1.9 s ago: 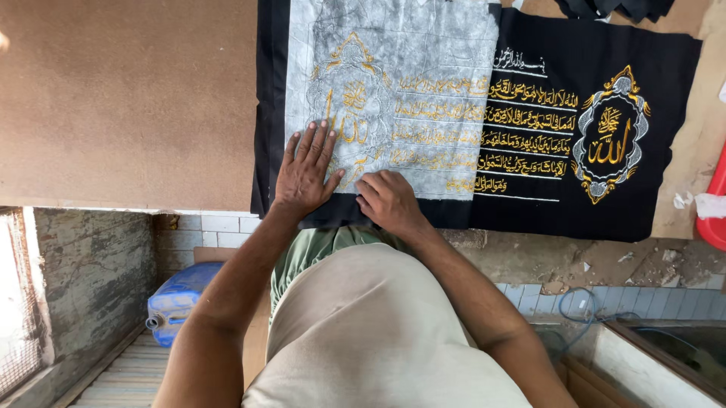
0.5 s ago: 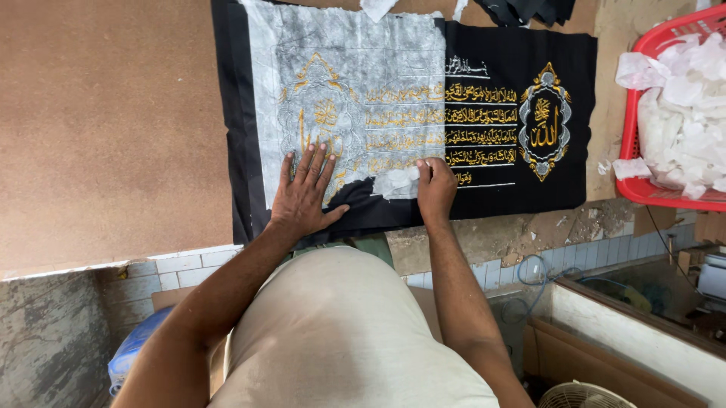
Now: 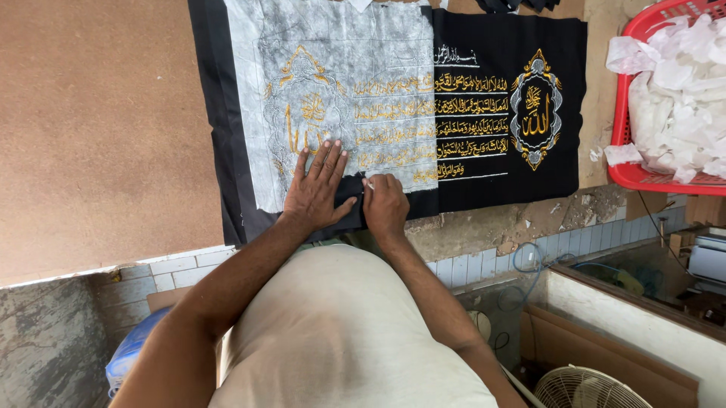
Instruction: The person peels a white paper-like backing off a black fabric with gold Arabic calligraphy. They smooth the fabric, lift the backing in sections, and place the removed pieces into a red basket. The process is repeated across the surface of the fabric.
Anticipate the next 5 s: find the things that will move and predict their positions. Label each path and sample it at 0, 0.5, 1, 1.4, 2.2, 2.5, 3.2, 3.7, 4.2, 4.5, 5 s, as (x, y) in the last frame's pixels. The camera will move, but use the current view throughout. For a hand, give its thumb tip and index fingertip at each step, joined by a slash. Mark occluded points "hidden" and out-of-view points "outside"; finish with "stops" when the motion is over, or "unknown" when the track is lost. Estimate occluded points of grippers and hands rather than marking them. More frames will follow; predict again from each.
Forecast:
small torn white backing piece: (403, 175) (418, 173) (449, 170) (514, 155) (613, 132) hidden hidden hidden hidden hidden hidden
left hand: (358, 196)/(346, 147) (355, 200)/(342, 150) (360, 198)/(347, 147) (373, 191)/(357, 144) (364, 174)/(344, 138) (393, 169)/(365, 137) (356, 177)/(313, 149) (366, 209)/(328, 163) (365, 212)/(331, 162) (367, 212)/(332, 163) (368, 209)/(354, 164)
right hand: (361, 174)/(370, 178) (403, 171)/(434, 158) (438, 166)/(456, 167) (415, 170)/(425, 176) (623, 135)/(621, 134) (645, 107)/(686, 101) (476, 158)/(475, 138) (379, 202)/(382, 195) (372, 199)/(382, 197) (443, 172)/(450, 174) (383, 199)/(386, 197)

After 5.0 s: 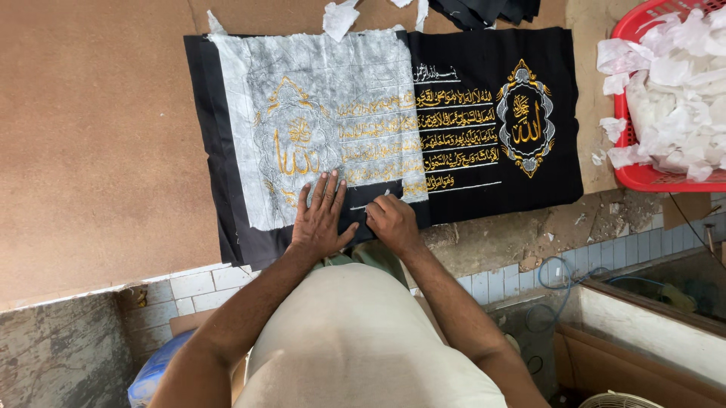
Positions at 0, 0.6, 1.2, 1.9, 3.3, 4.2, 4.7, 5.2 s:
white backing sheet: (320, 125) (319, 124) (326, 126) (325, 125) (352, 106) (318, 125) (314, 120) (318, 120)
left hand: (357, 223)/(341, 181) (356, 224)/(340, 180) (359, 225)/(342, 181) (361, 227)/(344, 183) (368, 199)/(350, 171) (276, 246)/(244, 232) (279, 245)/(254, 232) (282, 246)/(262, 226)
right hand: (368, 213)/(370, 210) (378, 213)/(378, 205) (374, 213)/(380, 214) (411, 205)/(428, 195) (543, 136)/(566, 120) (264, 236)/(256, 211) (258, 202)/(264, 198) (249, 195)/(255, 184)

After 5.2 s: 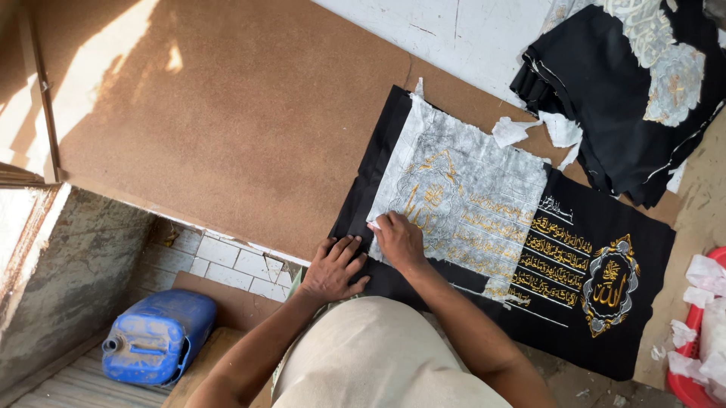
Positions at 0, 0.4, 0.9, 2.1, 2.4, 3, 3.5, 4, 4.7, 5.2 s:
white backing sheet: (459, 198) (470, 200) (472, 200) (471, 199) (460, 203) (467, 213) (465, 214) (457, 213) stops
long torn white backing strip: hidden (404, 188) (419, 141) (430, 110) (503, 139) (536, 165) (549, 170) (550, 171) (614, 210) (614, 210)
left hand: (367, 280)/(361, 254) (376, 268)/(365, 249) (382, 253)/(377, 221) (411, 196)/(403, 161) (413, 194)/(405, 152) (435, 175)/(424, 131) (436, 177)/(425, 131) (435, 176)/(423, 130) (431, 176)/(418, 129) (429, 176)/(416, 130)
right hand: (371, 225)/(382, 219) (391, 198)/(419, 177) (416, 155)/(423, 159) (415, 118)/(429, 119) (512, 124)/(522, 124) (438, 134)/(454, 132) (510, 148)/(522, 154) (537, 166)/(536, 164) (457, 161)/(473, 147) (452, 158)/(467, 151)

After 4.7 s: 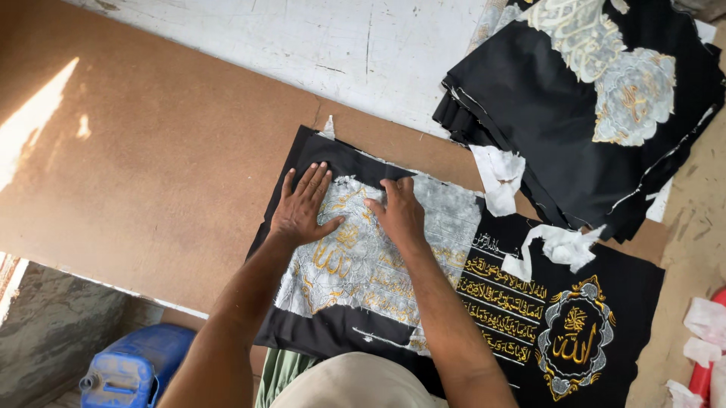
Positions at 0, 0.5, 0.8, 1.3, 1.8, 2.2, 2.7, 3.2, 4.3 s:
white backing sheet: (374, 255) (373, 257) (371, 253) (374, 261) (380, 257) (375, 267) (380, 269) (374, 266) (374, 266)
right hand: (369, 202)/(385, 187) (361, 200)/(379, 191) (376, 189)/(389, 190) (380, 213)/(390, 193) (465, 202)/(488, 206) (470, 214)/(468, 221) (439, 217)/(449, 227) (424, 207)/(451, 187) (451, 205)/(460, 196)

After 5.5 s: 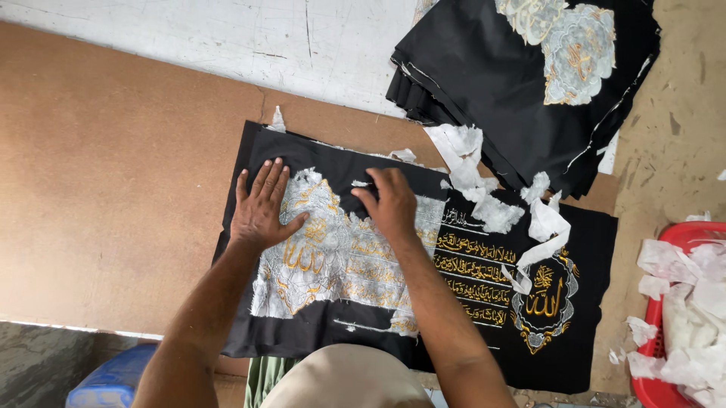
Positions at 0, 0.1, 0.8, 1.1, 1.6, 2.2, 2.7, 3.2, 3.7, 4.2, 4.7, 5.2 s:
white backing sheet: (343, 252) (343, 252) (343, 252) (343, 252) (331, 251) (336, 256) (316, 259) (306, 264) (312, 259) stops
left hand: (307, 215)/(284, 168) (306, 215)/(284, 168) (306, 216)/(271, 165) (308, 214)/(268, 161) (290, 233)/(254, 177) (291, 236)/(257, 179) (291, 238)/(255, 178) (291, 239)/(255, 177) (292, 239)/(254, 176) (293, 239)/(254, 177) (292, 235)/(255, 175) (260, 333)/(234, 272)
right hand: (360, 186)/(374, 174) (358, 177)/(367, 173) (322, 160)/(329, 157) (358, 150)/(377, 139) (277, 182)/(288, 179) (269, 191)/(287, 193) (326, 147)/(331, 161) (270, 204)/(284, 190) (319, 155)/(326, 157) (317, 142)/(331, 141) (374, 160)/(395, 153) (244, 312)/(249, 276)

